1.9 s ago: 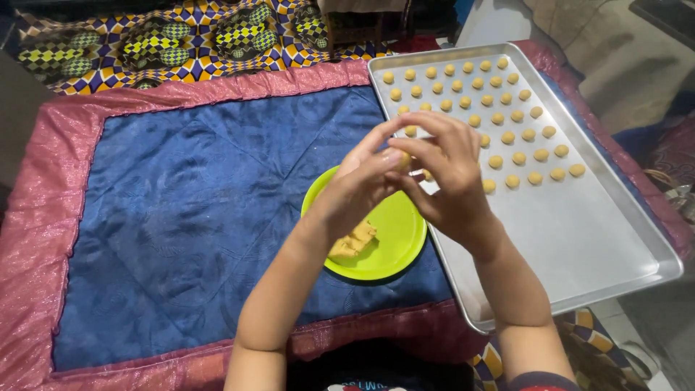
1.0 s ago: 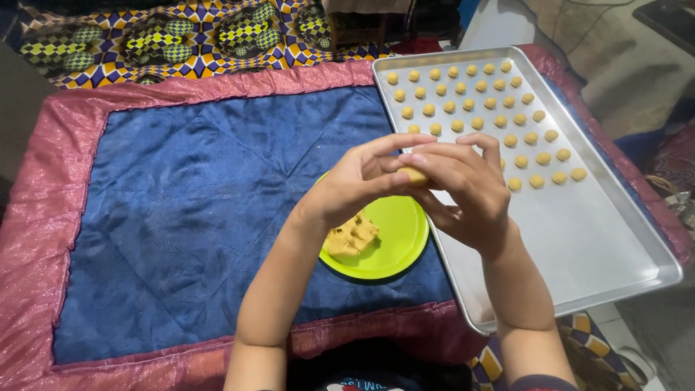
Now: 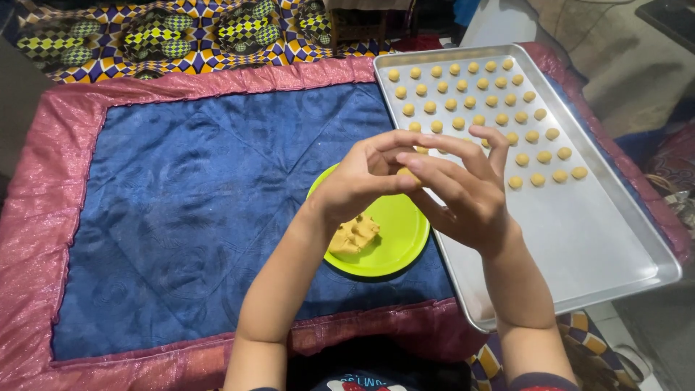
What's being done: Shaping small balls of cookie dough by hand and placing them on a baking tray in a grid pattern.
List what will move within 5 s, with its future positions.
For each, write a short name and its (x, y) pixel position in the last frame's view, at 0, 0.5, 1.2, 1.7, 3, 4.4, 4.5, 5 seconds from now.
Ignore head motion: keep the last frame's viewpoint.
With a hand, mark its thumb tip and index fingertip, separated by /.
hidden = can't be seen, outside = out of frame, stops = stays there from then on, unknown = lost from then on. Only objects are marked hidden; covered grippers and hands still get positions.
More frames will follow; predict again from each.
small yellow dough ball: (405, 174) (404, 178) (404, 180) (401, 181) hidden (464, 198) stops
left hand: (414, 178)/(431, 137) (415, 189)/(429, 135) (414, 186)/(434, 145) (414, 188)/(431, 147) (410, 186)/(427, 143) (394, 154)/(410, 135) (394, 155)/(411, 135) (398, 158)/(417, 140)
right hand: (397, 178)/(408, 162) (402, 181)/(405, 171) (397, 186)/(402, 176) (398, 184)/(400, 176) (399, 172)/(406, 170) (469, 208)/(462, 194) (467, 208)/(461, 187) (453, 184)/(452, 174)

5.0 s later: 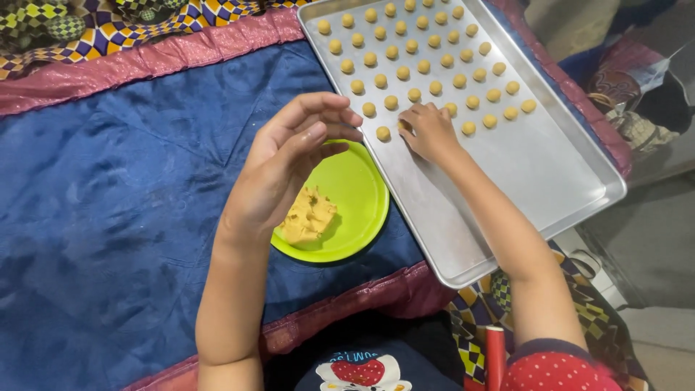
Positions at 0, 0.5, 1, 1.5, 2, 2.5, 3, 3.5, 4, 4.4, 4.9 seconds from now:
small yellow dough ball: hidden hidden hidden hidden hidden hidden hidden hidden hidden (329, 203) (333, 168)
left hand: (323, 132)/(344, 103) (320, 208)/(339, 165) (290, 215)/(294, 196) (287, 211)/(280, 204) (284, 212)/(281, 205) (267, 208)/(268, 199) (260, 211)/(253, 199) (259, 214)/(258, 206) (264, 209)/(266, 200) (264, 208)/(269, 201) (270, 209)/(277, 199)
right hand: (405, 131)/(403, 120) (429, 135)/(424, 122) (429, 123)/(425, 112) (437, 139)/(437, 127) (425, 117)/(429, 104) (418, 144)/(413, 130) (406, 151)/(401, 132) (326, 230)/(316, 204) (328, 209)/(319, 206) (332, 206)/(322, 200) (335, 166)/(319, 160)

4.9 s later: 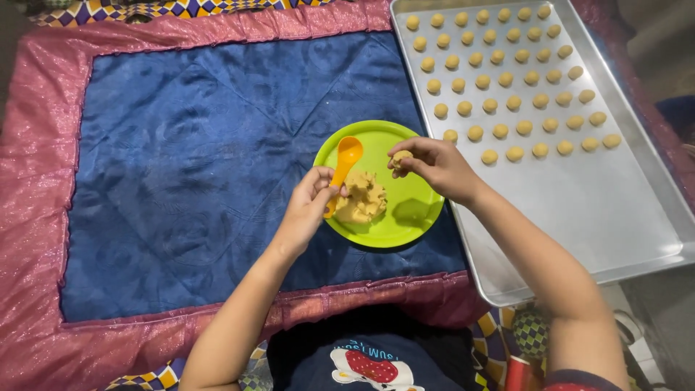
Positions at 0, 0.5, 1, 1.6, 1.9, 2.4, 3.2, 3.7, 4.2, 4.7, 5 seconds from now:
small yellow dough ball: (401, 162) (406, 154) (397, 167) (391, 185) (396, 188) (396, 187) (396, 192) (394, 191) (392, 189) (360, 160) (363, 164)
orange plastic measuring spoon: (341, 171) (345, 174) (359, 186) (369, 198) (372, 206) (373, 205) (374, 206) (384, 211) (369, 203) (346, 177) (349, 181)
left hand: (334, 188)/(342, 179) (335, 191)/(345, 181) (346, 197)/(354, 189) (359, 209)/(367, 199) (362, 215)/(369, 206) (361, 215)/(369, 205) (363, 216)/(370, 206) (363, 217)/(374, 213) (359, 211)/(365, 200) (336, 190)/(344, 181) (341, 192)/(347, 186)
right hand: (403, 160)/(389, 151) (399, 165)/(390, 140) (400, 173)/(385, 140) (388, 201)/(383, 167) (386, 200)/(378, 191) (388, 193)/(376, 190) (385, 206)/(378, 195) (394, 217)/(382, 204) (390, 190)/(376, 182) (378, 205)/(376, 198) (378, 196)/(378, 192)

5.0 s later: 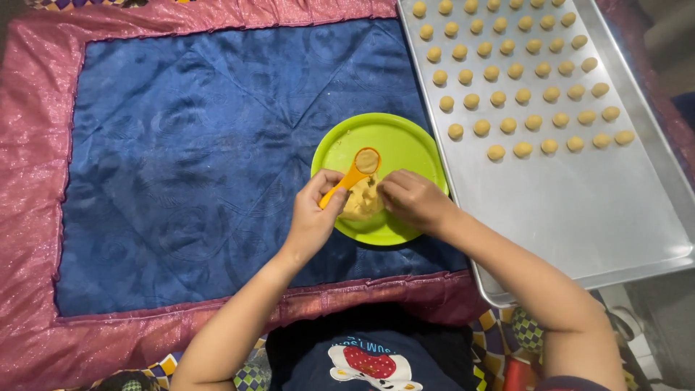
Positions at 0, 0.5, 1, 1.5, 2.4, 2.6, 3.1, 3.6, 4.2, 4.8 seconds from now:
small yellow dough ball: (367, 160) (395, 184) (397, 187) (396, 186) (396, 184) (396, 184) (412, 175) (427, 170) (395, 132) hidden
orange plastic measuring spoon: (352, 177) (376, 201) (377, 204) (374, 201) (375, 207) (373, 200) (356, 190) (371, 208) stops
left hand: (343, 189)/(350, 182) (368, 211)/(370, 200) (369, 212)/(373, 203) (366, 209)/(369, 199) (370, 217)/(374, 209) (368, 208)/(370, 201) (356, 192)/(344, 147) (375, 213)/(368, 135) (389, 77)/(395, 55) (425, 187)/(459, 109)
right hand: (382, 192)/(381, 189) (396, 187)/(388, 167) (399, 192)/(388, 178) (391, 198)/(387, 172) (392, 191)/(387, 180) (397, 182)/(391, 168) (413, 178)/(397, 165) (417, 178)/(410, 151) (418, 150)/(417, 119) (420, 226)/(388, 145)

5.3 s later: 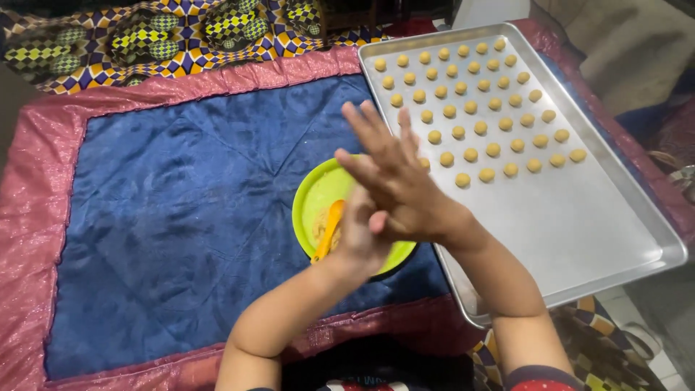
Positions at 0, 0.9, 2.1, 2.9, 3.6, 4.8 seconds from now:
left hand: (380, 193)/(396, 158) (348, 165)/(393, 131) (395, 184)/(427, 155) (377, 181)/(401, 150) (384, 237)/(415, 165) (396, 174)/(426, 147)
right hand: (370, 234)/(331, 170) (363, 295)/(298, 242) (372, 286)/(314, 235) (373, 251)/(328, 190) (373, 263)/(318, 205) (369, 228)/(341, 161)

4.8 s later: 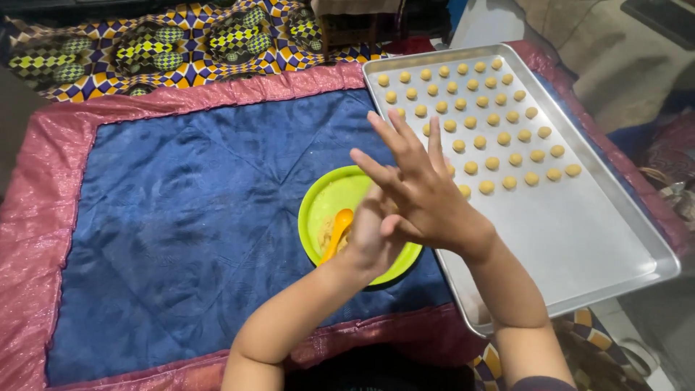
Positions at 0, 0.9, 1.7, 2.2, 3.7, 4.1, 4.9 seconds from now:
left hand: (397, 183)/(425, 158) (391, 237)/(381, 174) (395, 252)/(404, 163) (406, 188)/(440, 168) (403, 197)/(412, 152) (402, 200)/(419, 154) (401, 204)/(417, 157)
right hand: (373, 233)/(346, 168) (376, 232)/(347, 166) (371, 275)/(321, 210) (366, 249)/(336, 174) (385, 193)/(387, 177) (390, 191)/(397, 178) (391, 190)/(395, 181)

